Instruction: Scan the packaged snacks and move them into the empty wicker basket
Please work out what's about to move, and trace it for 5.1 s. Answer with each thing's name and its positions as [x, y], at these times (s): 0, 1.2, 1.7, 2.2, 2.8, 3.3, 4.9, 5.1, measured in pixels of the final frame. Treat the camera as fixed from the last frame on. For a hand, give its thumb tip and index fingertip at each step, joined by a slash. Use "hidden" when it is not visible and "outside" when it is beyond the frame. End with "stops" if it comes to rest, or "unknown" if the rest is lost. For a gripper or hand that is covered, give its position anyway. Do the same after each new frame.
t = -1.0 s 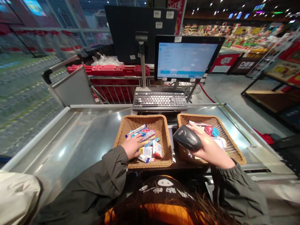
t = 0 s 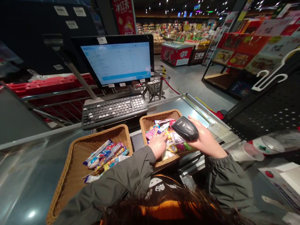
black handheld barcode scanner: [185, 129] [173, 132] [150, 131] [141, 130] [142, 134] [140, 135] [121, 152] [117, 158]
round orange lollipop: [172, 149] [146, 120] [124, 111] [120, 113] [118, 114] [116, 117] [99, 180] [101, 185]
left hand: [166, 144]/[166, 148] [139, 127]/[139, 131] [121, 121]/[121, 126] [117, 123]/[117, 128] [116, 124]/[116, 129] [113, 126]/[113, 131] [96, 173]/[97, 175] [99, 180]/[100, 180]
right hand: [184, 139]/[182, 123] [172, 142]/[169, 127] [152, 140]/[146, 126] [146, 141]/[137, 127] [147, 145]/[135, 130] [143, 146]/[133, 131] [124, 163]/[117, 151] [120, 169]/[112, 156]

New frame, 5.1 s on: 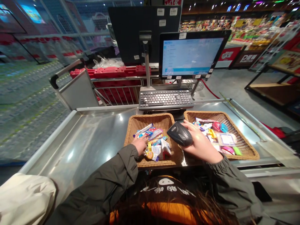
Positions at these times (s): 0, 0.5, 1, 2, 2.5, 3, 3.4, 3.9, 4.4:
black handheld barcode scanner: [180, 134] [175, 140] [235, 131] [268, 128] [246, 125] [216, 119] [210, 122] [211, 121] [201, 123]
clear box with purple-edged label: [227, 139] [227, 139] [233, 136] [243, 131] [233, 104] [200, 96] [196, 97] [191, 97] [173, 109]
left hand: [146, 151]/[146, 150] [150, 149]/[154, 146] [198, 141]/[199, 137] [222, 139]/[223, 127] [204, 115]/[208, 102] [180, 108]/[183, 93] unknown
right hand: [182, 144]/[176, 132] [178, 149]/[171, 137] [231, 140]/[232, 125] [262, 135]/[268, 121] [243, 134]/[244, 119] [219, 129]/[213, 114] [212, 131]/[207, 116] [214, 132]/[208, 117] [205, 133]/[197, 120]

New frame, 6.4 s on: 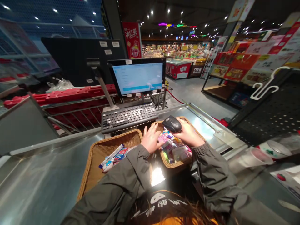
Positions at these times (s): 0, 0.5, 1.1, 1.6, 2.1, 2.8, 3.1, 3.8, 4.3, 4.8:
black handheld barcode scanner: [172, 124] [190, 119] [190, 120] [180, 122] [163, 132] [158, 136] [156, 137] [139, 147] [130, 155] [133, 157]
clear pack of yellow candies: hidden hidden [175, 125] [159, 117] [147, 112] [143, 116] [138, 121] [118, 151] [115, 178] [115, 178]
left hand: [163, 143]/[161, 134] [181, 143]/[178, 133] [171, 131]/[170, 124] [154, 124]/[152, 116] [144, 120]/[140, 111] [139, 124]/[136, 116] [135, 128]/[132, 120] [115, 158]/[113, 150] [106, 190]/[113, 171] [116, 184]/[117, 167]
right hand: [172, 133]/[170, 123] [191, 127]/[189, 119] [190, 128]/[189, 117] [180, 131]/[178, 120] [167, 141]/[160, 128] [162, 144]/[154, 132] [160, 146]/[152, 136] [146, 156]/[138, 148] [136, 164]/[128, 154] [139, 167]/[130, 156]

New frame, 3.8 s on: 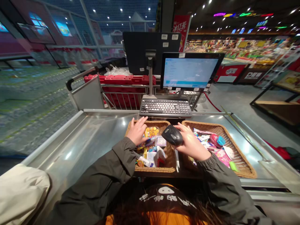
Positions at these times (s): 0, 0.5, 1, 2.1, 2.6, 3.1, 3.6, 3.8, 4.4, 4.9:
black handheld barcode scanner: [172, 135] [163, 138] [166, 141] [245, 136] [241, 135] [223, 134] [211, 131] [207, 131] [198, 131] [185, 131]
clear pack of yellow candies: [151, 132] [143, 153] stops
white snack stick with blue ends: hidden hidden hidden hidden [195, 126] [192, 126] [197, 112] [194, 113] [183, 113] [160, 119]
left hand: [148, 137]/[147, 130] [135, 158]/[142, 146] [143, 156]/[146, 145] [203, 138]/[199, 136] [196, 129]/[196, 130] [185, 122]/[185, 124] [183, 108]/[182, 112] [180, 108]/[179, 112] [170, 110]/[170, 113] [149, 116]/[149, 119]
right hand: [177, 145]/[171, 135] [167, 148]/[161, 137] [169, 151]/[163, 139] [242, 145]/[243, 131] [237, 143]/[239, 130] [223, 143]/[221, 132] [212, 141]/[208, 127] [207, 140]/[204, 125] [201, 141]/[195, 129] [189, 141]/[182, 129]

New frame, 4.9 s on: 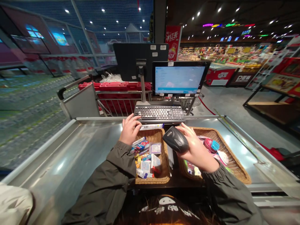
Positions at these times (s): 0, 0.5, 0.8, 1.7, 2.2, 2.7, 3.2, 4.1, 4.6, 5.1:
black handheld barcode scanner: [176, 139] [166, 141] [167, 141] [237, 143] [233, 139] [235, 138] [205, 135] [174, 138] [170, 139] [169, 140]
white snack stick with blue ends: [151, 127] [139, 141] [139, 143] [137, 144] stops
white snack stick with blue ends: hidden hidden hidden hidden [194, 143] [203, 123] [180, 118] [154, 121] [150, 122] [146, 127]
left hand: [140, 125]/[141, 128] [132, 139]/[134, 141] [133, 146]/[135, 145] [193, 151]/[192, 149] [194, 152]/[193, 150] [198, 128]/[194, 131] [175, 121]/[173, 126] [149, 125]/[148, 129] [146, 126]/[145, 130] [142, 130]/[141, 134]
right hand: [180, 150]/[172, 137] [169, 151]/[163, 138] [170, 151]/[165, 138] [233, 152]/[235, 138] [229, 147]/[232, 133] [230, 145]/[233, 132] [207, 145]/[202, 131] [179, 149]/[173, 135] [175, 150]/[167, 136] [173, 150]/[167, 137]

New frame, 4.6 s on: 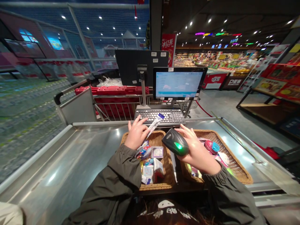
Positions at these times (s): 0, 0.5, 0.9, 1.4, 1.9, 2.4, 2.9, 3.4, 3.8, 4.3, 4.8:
black handheld barcode scanner: [175, 142] [174, 143] [171, 144] [169, 147] [179, 145] [230, 145] [237, 146] [231, 140] [209, 138] [193, 139] [190, 140]
white snack stick with blue ends: [153, 126] [149, 131] [144, 143] [146, 168] hidden hidden hidden hidden hidden hidden hidden
small pink snack packet: [186, 148] [186, 148] [186, 148] [186, 148] [186, 148] [186, 148] [187, 145] [193, 136] [179, 121] [170, 118] [167, 118]
left hand: [149, 130]/[148, 134] [145, 134]/[144, 138] [141, 145]/[140, 149] [140, 169]/[140, 169] [148, 169]/[151, 165] [188, 163]/[186, 155] [193, 162]/[192, 157] [194, 140]/[195, 135] [179, 126]/[180, 122] [168, 123]/[170, 119] [164, 124]/[166, 120]
right hand: [180, 153]/[172, 139] [179, 153]/[171, 140] [175, 154]/[168, 142] [173, 156]/[166, 143] [182, 155]/[176, 143] [227, 155]/[228, 140] [236, 156]/[234, 140] [228, 150]/[228, 135] [211, 148]/[205, 133] [195, 149]/[189, 134] [193, 150]/[186, 134]

